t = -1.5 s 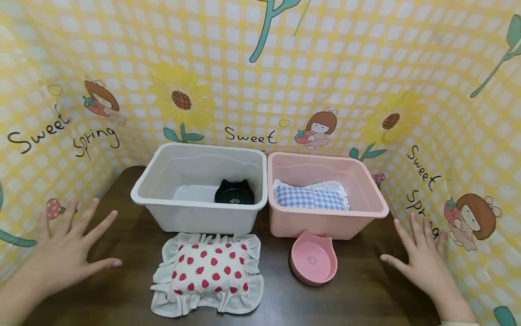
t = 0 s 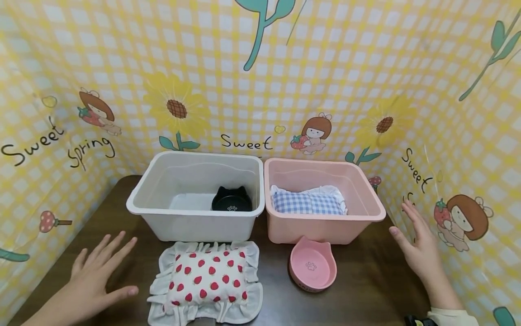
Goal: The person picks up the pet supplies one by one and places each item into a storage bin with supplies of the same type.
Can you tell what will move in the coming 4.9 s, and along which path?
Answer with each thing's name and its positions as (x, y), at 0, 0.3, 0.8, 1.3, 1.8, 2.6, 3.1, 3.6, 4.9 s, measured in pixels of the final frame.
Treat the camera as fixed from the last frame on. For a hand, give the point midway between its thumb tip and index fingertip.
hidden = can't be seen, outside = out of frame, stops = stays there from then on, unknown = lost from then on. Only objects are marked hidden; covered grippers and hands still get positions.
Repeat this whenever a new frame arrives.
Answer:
white ruffled strawberry-print pillow: (208, 278) (208, 278) (208, 278) (208, 278) (207, 277) (209, 278) (206, 271) (203, 259) (225, 211)
left hand: (132, 261) (138, 263) (149, 268) (164, 279) (171, 280) (170, 281) (163, 277) (157, 265) (173, 209)
right hand: (385, 215) (383, 214) (375, 215) (371, 215) stops

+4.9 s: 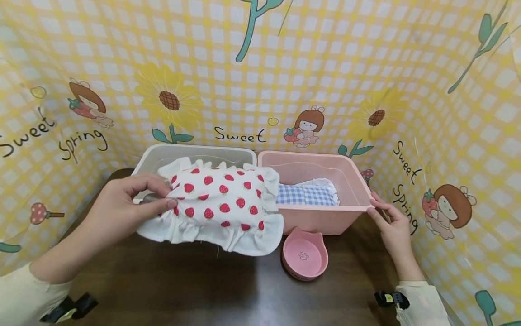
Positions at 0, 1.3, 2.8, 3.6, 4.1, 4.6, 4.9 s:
white ruffled strawberry-print pillow: (217, 202) (274, 160) (311, 177) (312, 186) (307, 192) stops
left hand: (166, 200) (236, 151) (284, 168) (292, 180) (283, 178) (282, 177) (282, 186)

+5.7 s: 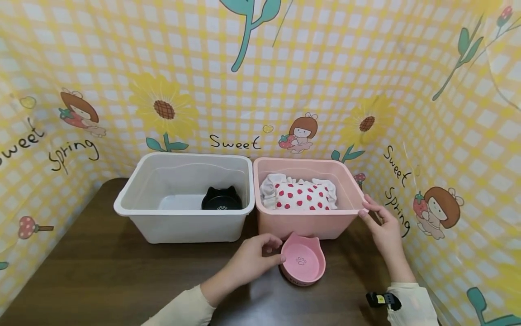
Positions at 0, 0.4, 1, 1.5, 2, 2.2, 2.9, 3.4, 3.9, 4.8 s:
pink cat-ear pet bowl: (303, 260) (303, 260) (303, 260) (303, 260) (305, 264) (305, 268) (298, 276) (293, 274) (286, 267) (265, 229)
left hand: (275, 248) (275, 246) (280, 245) (281, 244) (285, 244) (284, 246) (280, 248) (275, 244) (269, 234) (251, 197)

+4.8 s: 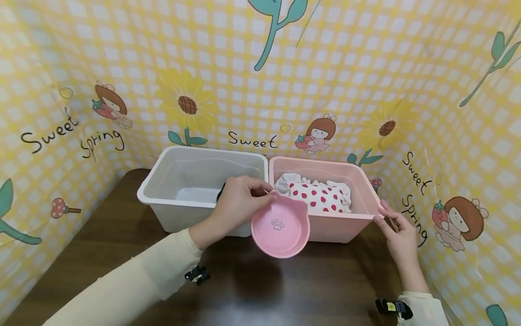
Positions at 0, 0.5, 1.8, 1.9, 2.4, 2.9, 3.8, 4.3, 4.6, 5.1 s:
pink cat-ear pet bowl: (280, 225) (268, 194) (202, 163) (198, 164) (189, 173) (189, 185) (190, 193) stops
left hand: (267, 194) (259, 166) (197, 140) (194, 142) (183, 152) (181, 166) (183, 177) (183, 176) (182, 175) (183, 157)

